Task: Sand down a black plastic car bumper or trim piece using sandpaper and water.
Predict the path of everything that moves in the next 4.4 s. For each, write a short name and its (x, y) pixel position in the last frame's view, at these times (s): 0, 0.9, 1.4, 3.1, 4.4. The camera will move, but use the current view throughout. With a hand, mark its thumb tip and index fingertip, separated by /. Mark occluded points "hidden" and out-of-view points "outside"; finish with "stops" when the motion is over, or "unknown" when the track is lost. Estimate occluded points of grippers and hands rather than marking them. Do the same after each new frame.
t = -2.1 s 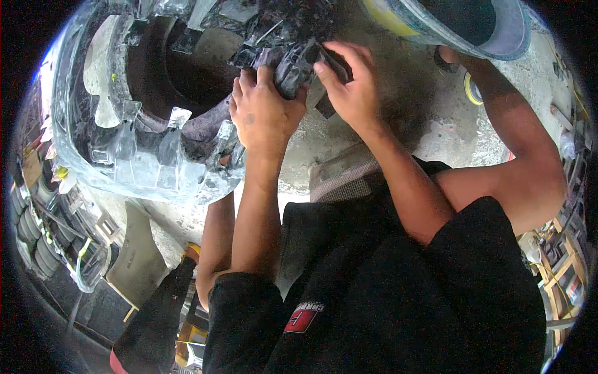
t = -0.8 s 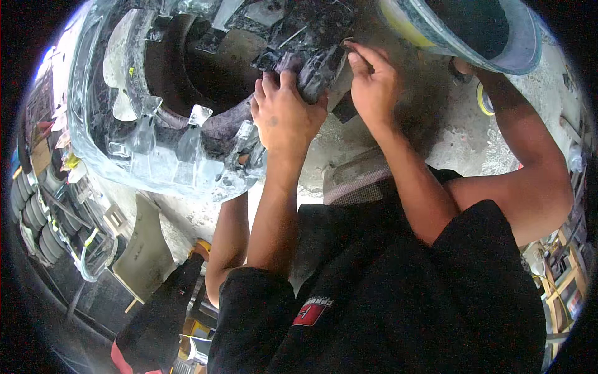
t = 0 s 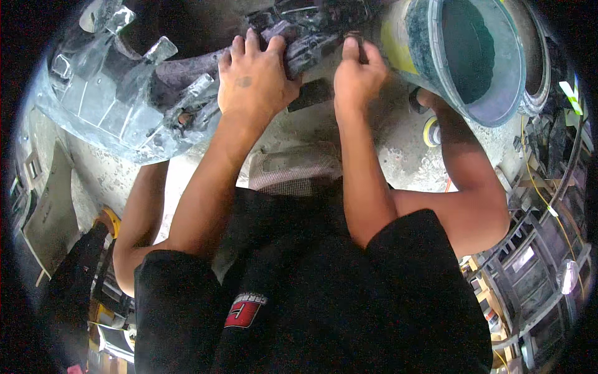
dark sandpaper sheet: (356, 43) (344, 57) (348, 57) (347, 43) (343, 51)
right hand: (344, 42)/(350, 44) (339, 49)/(344, 51) (337, 51)/(343, 54) (335, 37)/(339, 45) (331, 46)/(339, 53)

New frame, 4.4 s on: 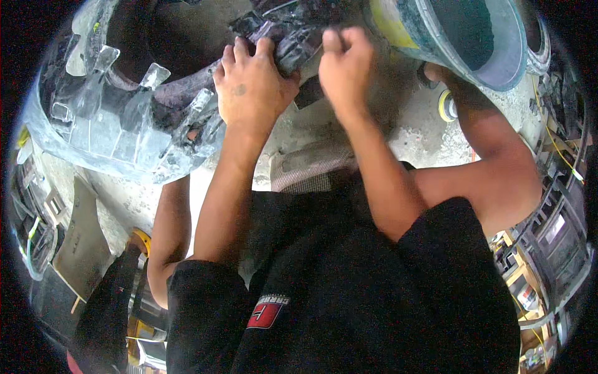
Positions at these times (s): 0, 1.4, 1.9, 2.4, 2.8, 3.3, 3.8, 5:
black plastic bumper piece: (178, 56) (169, 55) (178, 46) (176, 41) (194, 14) outside outside (184, 3)
dark sandpaper sheet: (337, 36) (351, 20) (354, 19) (334, 46) (342, 27) (333, 25) (335, 25) (314, 35)
left hand: (289, 72)/(264, 44) (286, 71)/(264, 38) (290, 74)/(265, 43) (288, 72)/(261, 43) (296, 70)/(267, 42) (292, 74)/(257, 46) (289, 73)/(260, 43) (287, 68)/(253, 38)
right hand: (323, 33)/(333, 39) (339, 16)/(345, 20) (342, 16)/(353, 19) (324, 45)/(332, 38) (344, 31)/(343, 22) (333, 36)/(337, 25) (330, 38)/(334, 28) (313, 46)/(315, 35)

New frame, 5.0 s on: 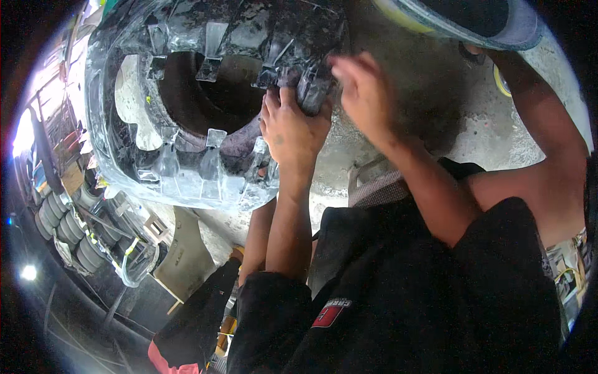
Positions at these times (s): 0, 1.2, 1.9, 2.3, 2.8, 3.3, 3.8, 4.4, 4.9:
dark sandpaper sheet: (333, 62) (352, 45) (353, 38) (348, 43) (345, 54) (344, 54) (341, 58) (350, 48) (346, 47)
left hand: (327, 97)/(286, 80) (329, 99)/(292, 84) (333, 100)/(298, 83) (334, 99)/(299, 81) (335, 94)/(294, 78) (329, 98)/(292, 81) (327, 98)/(291, 84) (333, 99)/(297, 82) (333, 98)/(296, 84)
right hand: (336, 72)/(334, 61) (351, 53)/(350, 44) (362, 44)/(354, 34) (345, 54)/(341, 44) (345, 62)/(343, 51) (343, 61)/(343, 54) (344, 64)/(342, 55) (351, 54)/(350, 48) (349, 56)/(351, 50)

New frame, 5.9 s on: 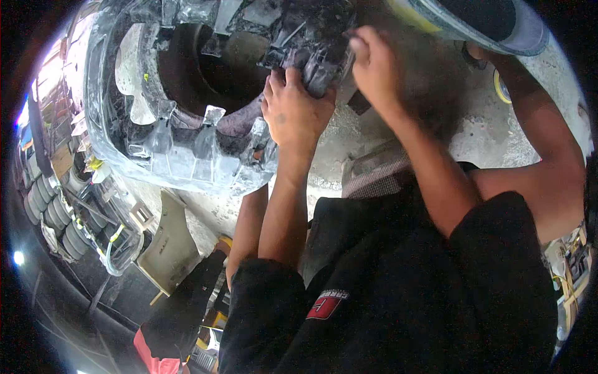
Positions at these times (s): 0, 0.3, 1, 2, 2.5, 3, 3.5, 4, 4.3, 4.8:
black plastic bumper piece: (217, 54) (219, 53) (229, 51) (219, 69) (246, 66) (242, 78) (250, 72) (258, 54) (259, 49) (256, 74)
dark sandpaper sheet: (351, 35) (355, 34) hidden hidden hidden outside (381, 46) (378, 47) (379, 61) (386, 63)
left hand: (331, 89)/(294, 71) (334, 87)/(298, 69) (335, 89)/(296, 69) (331, 83)/(299, 57) (342, 81)/(316, 49) (332, 83)/(307, 61) (327, 88)/(301, 72) (323, 98)/(302, 86) (328, 95)/(305, 84) (289, 106)/(261, 106)
right hand: (351, 42)/(353, 34) (355, 41)/(357, 34) (397, 51)/(389, 21) unknown

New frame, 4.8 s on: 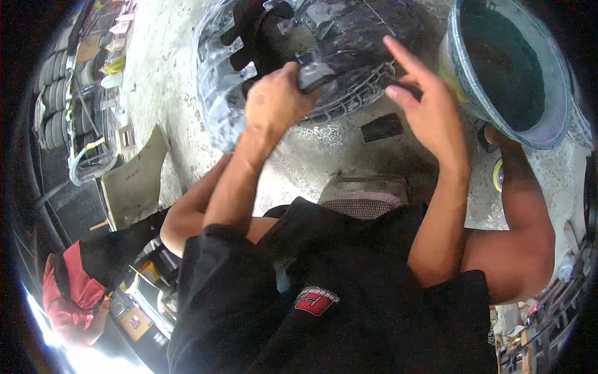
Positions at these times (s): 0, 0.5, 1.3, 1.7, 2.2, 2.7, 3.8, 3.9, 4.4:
black plastic bumper piece: (308, 51) (269, 68) (264, 90) (270, 89) (289, 91) (293, 95) (291, 94) (289, 92) (273, 96)
dark sandpaper sheet: (407, 89) (340, 97) (302, 115) (302, 112) (321, 118) (314, 112) (318, 115) (318, 113) (314, 111)
left hand: (316, 90)/(295, 79) (238, 107)/(240, 85) (227, 115)/(246, 112) (262, 100)/(303, 93) (277, 96)/(316, 115) (274, 96)/(318, 115) (277, 91)/(305, 114) (275, 92)/(307, 112) (261, 91)/(297, 96)
right hand: (392, 91)/(389, 42) (330, 102)/(339, 86) (304, 126)/(294, 107) (323, 133)/(300, 114) (322, 127)/(314, 112) (321, 123)/(310, 109) (321, 119)/(309, 106) (321, 121)/(310, 109) (321, 125)/(309, 110)

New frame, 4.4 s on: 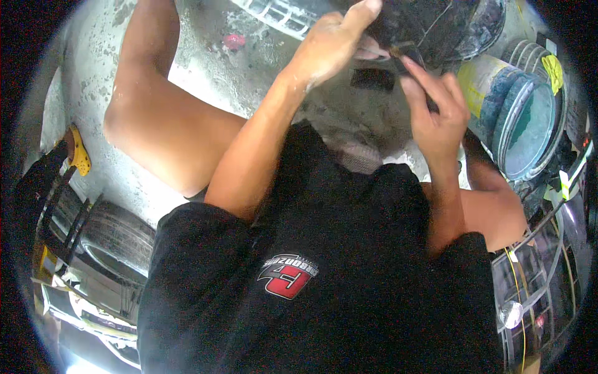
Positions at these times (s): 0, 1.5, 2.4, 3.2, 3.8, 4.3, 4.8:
black plastic bumper piece: (411, 22) (431, 41) stops
dark sandpaper sheet: (410, 64) (420, 99) (425, 97) (427, 99) (416, 106) (418, 101) (417, 97)
left hand: (401, 1)/(386, 25) (401, 78)/(402, 50) (416, 95)/(414, 94) (414, 98)/(412, 84) (406, 94)/(409, 84) (406, 85)/(408, 79) (402, 80)/(402, 73)
right hand: (404, 81)/(407, 59) (435, 130)/(425, 105) (450, 111)/(429, 107) (431, 124)/(429, 137) (429, 114)/(427, 141) (433, 108)/(428, 140) (430, 103)/(422, 136)

